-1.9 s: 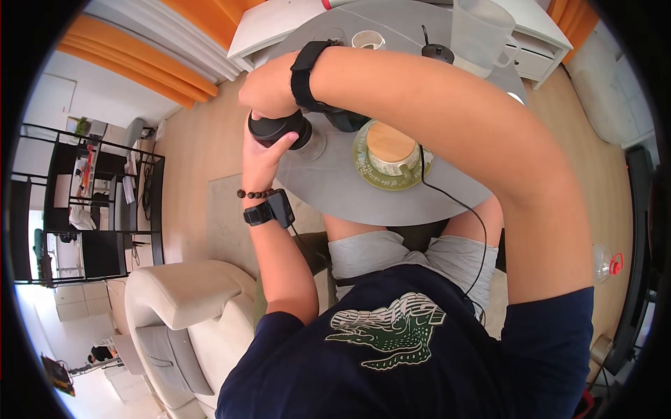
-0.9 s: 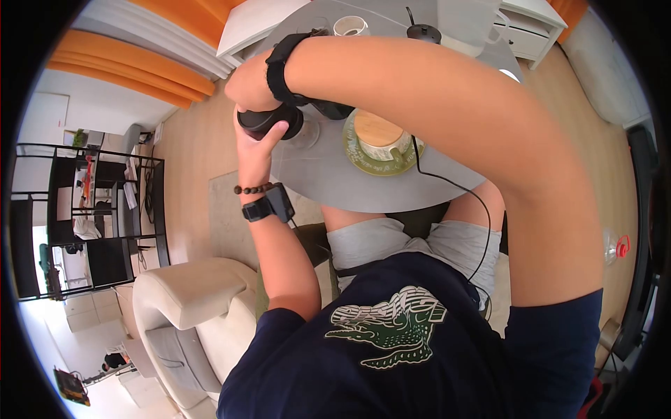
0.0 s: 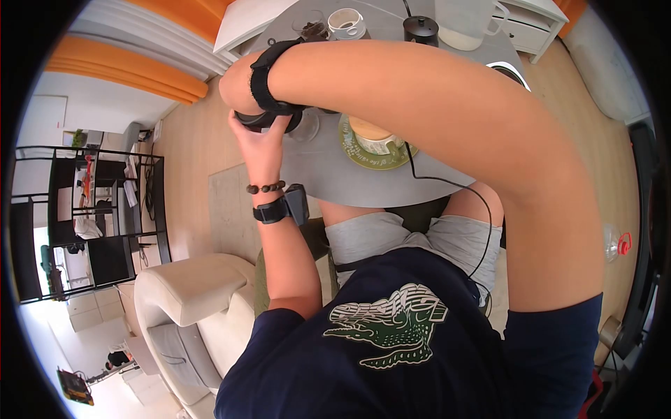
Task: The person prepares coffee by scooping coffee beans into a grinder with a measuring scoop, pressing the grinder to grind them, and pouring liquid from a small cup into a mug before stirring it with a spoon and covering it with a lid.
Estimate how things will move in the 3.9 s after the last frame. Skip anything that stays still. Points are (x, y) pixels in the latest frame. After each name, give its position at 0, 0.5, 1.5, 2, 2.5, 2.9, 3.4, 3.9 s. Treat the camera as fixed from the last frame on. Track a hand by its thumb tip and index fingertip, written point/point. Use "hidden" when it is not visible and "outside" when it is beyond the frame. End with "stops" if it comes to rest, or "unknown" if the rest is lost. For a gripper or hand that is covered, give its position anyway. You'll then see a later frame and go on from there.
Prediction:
right hand: (259, 106)/(259, 98) (243, 106)/(255, 87) unknown

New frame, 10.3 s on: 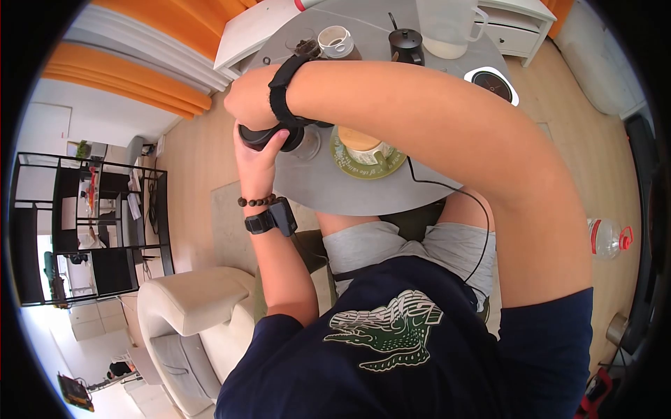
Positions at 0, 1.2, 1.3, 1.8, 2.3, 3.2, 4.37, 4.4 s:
left hand: (283, 129)/(258, 109) (281, 135)/(255, 105) (282, 134)/(259, 104) (283, 125)/(254, 108) (284, 123)/(242, 115) (283, 135)/(246, 111) stops

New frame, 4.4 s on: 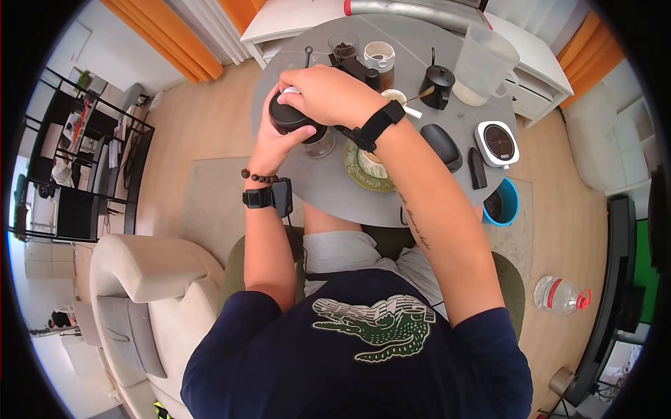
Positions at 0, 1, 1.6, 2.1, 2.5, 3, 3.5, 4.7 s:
left hand: (312, 128)/(283, 85) (318, 115)/(279, 93) (307, 124)/(292, 92) (314, 117)/(285, 96) (312, 119)/(280, 92) (310, 127)/(295, 93) (316, 118)/(290, 97) (314, 118)/(287, 95)

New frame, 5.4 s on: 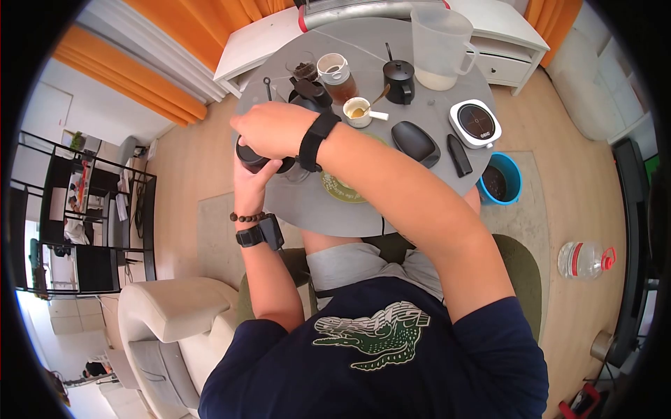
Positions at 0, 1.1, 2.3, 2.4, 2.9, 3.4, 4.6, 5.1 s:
left hand: (273, 158)/(254, 133) (281, 149)/(246, 132) (279, 147)/(250, 132) (280, 146)/(249, 132) (279, 143)/(247, 133) (275, 150)/(249, 128) (278, 143)/(253, 130) (275, 149)/(250, 129)
right hand: (245, 141)/(251, 132) (248, 137)/(252, 133) (247, 139)/(263, 134) (247, 139)/(263, 135) (250, 139)/(257, 138) (248, 139)/(264, 132) (244, 138)/(257, 139) (245, 139)/(262, 132)

